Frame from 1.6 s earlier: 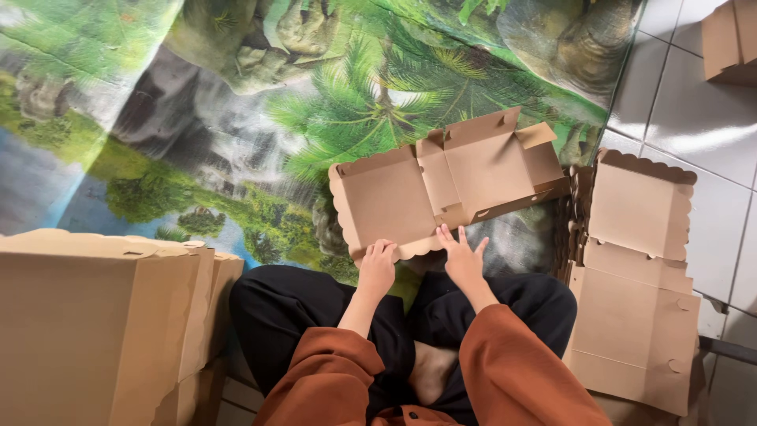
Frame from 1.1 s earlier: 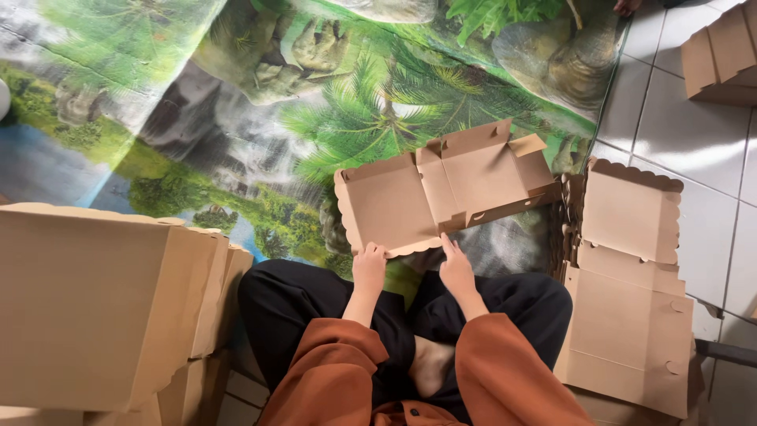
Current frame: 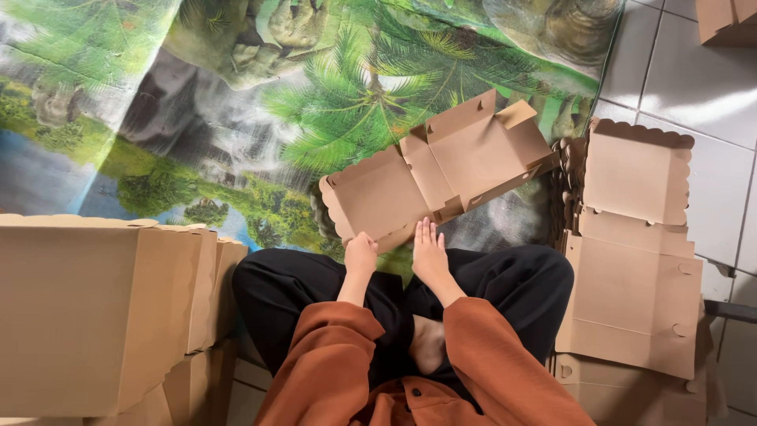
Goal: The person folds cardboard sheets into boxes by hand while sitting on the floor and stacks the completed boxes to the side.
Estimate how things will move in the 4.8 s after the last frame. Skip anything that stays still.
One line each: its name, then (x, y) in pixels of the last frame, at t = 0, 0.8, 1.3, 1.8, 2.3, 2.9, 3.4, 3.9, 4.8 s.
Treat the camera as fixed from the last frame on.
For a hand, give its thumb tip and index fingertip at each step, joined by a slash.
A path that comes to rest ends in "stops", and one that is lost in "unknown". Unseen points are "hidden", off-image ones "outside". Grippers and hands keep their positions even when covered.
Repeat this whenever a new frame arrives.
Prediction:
brown cardboard box blank with scalloped lid: (433, 175) (430, 176) (433, 175) (412, 159) (391, 150) (403, 153) (404, 153) (404, 153) (398, 133)
left hand: (375, 245)/(371, 247) (343, 241)/(334, 232) (354, 241)/(347, 237) (354, 242)/(344, 242) (368, 249)/(358, 254) (412, 269)/(423, 253) (406, 269)/(418, 250) (412, 266)/(426, 255) (361, 233)/(361, 233)
right hand: (427, 259)/(420, 222) (372, 273)/(362, 252) (412, 266)/(396, 251) (410, 247)/(415, 232) (426, 237)/(426, 227) (458, 260)/(454, 249) (448, 273)/(433, 256) (438, 279)/(428, 256) (431, 271)/(429, 234)

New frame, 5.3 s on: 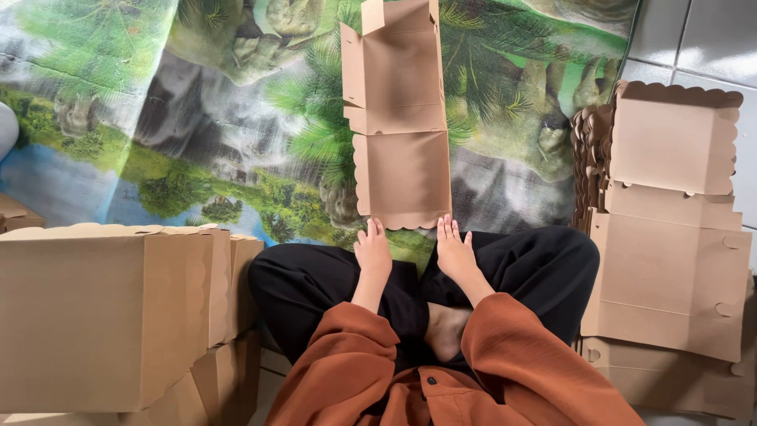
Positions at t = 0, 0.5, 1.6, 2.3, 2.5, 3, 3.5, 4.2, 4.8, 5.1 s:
brown cardboard box blank with scalloped lid: (402, 118) (402, 120) (407, 131) (408, 129) (410, 131) (414, 135) stops
left hand: (375, 237)/(377, 219) (379, 241)/(377, 221) (407, 240)/(402, 230) (410, 223)/(405, 226) (421, 232)/(413, 228) (421, 228)/(412, 229) (439, 252)/(439, 220) (424, 247)/(403, 216) (404, 244)/(403, 217) (395, 241)/(394, 236)
right hand: (448, 257)/(442, 221) (448, 231)/(443, 219) (456, 218)/(454, 222) (455, 224)/(455, 221) (457, 220)/(456, 220) (442, 225)/(453, 223) (444, 223)/(457, 214) (447, 228)/(467, 210) (458, 230)/(466, 219) (418, 246)/(427, 256)

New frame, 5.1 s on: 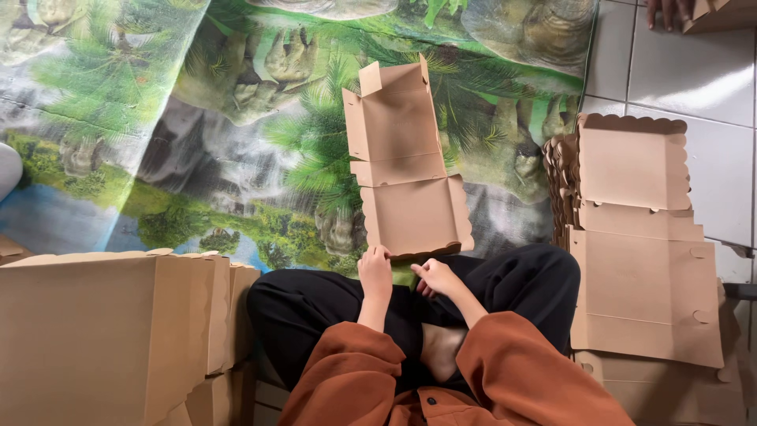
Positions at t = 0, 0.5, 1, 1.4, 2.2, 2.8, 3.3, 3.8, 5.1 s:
brown cardboard box blank with scalloped lid: (405, 166) (380, 177) (373, 217) (371, 217) (369, 213) (370, 214) (372, 214) (370, 212) (389, 205)
left hand: (389, 263)/(387, 258) (423, 278)/(426, 263) (387, 262)/(396, 245) (392, 263)/(396, 246) (392, 262)/(400, 237) (401, 261)/(401, 242) (401, 263)/(402, 241) (401, 263)/(400, 241) (378, 259)/(377, 246)
right hand: (411, 265)/(419, 275) (443, 247)/(458, 232) (480, 220)/(474, 204) (456, 230)/(449, 223) (429, 266)/(406, 238) (435, 257)/(410, 236) (451, 251)/(428, 238) (476, 250)/(457, 228) (422, 267)/(406, 251)

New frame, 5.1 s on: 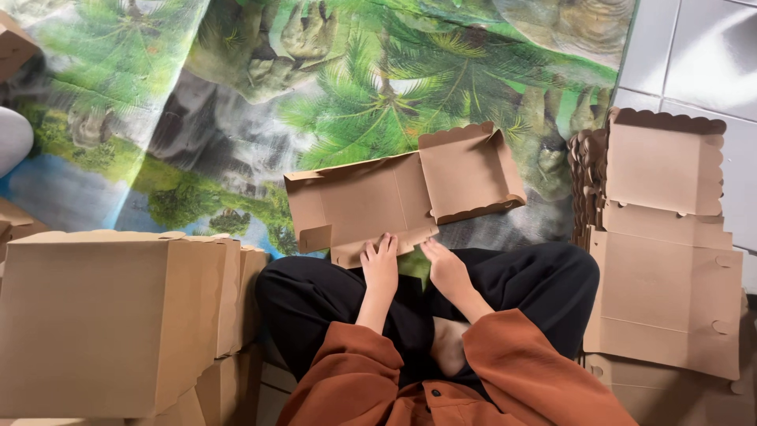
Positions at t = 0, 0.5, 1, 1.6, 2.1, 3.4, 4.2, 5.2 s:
brown cardboard box blank with scalloped lid: (408, 195) (407, 193) (407, 193) (407, 191) (407, 192) (439, 175) (445, 169) (442, 169)
left hand: (394, 250)/(393, 237) (388, 252)/(394, 238) (387, 254)/(394, 238) (388, 255)/(394, 239) (388, 256)/(394, 239) (412, 247)/(410, 235) (370, 258)/(363, 227) (384, 261)/(382, 229)
right hand: (438, 261)/(423, 243) (434, 257)/(415, 224) (435, 259)/(414, 228) (435, 259)/(415, 228) (435, 260)/(414, 229) (469, 243)/(455, 204) (413, 253)/(384, 227) (458, 237)/(434, 206)

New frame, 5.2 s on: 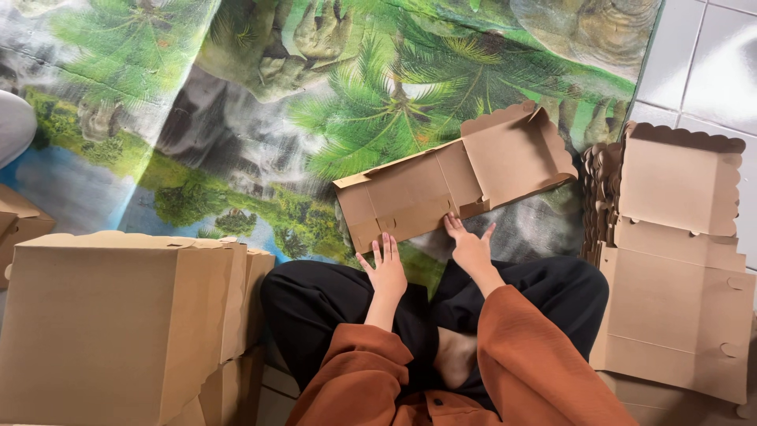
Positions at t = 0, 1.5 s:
right hand: (469, 249)/(445, 217) (420, 270)/(406, 240)

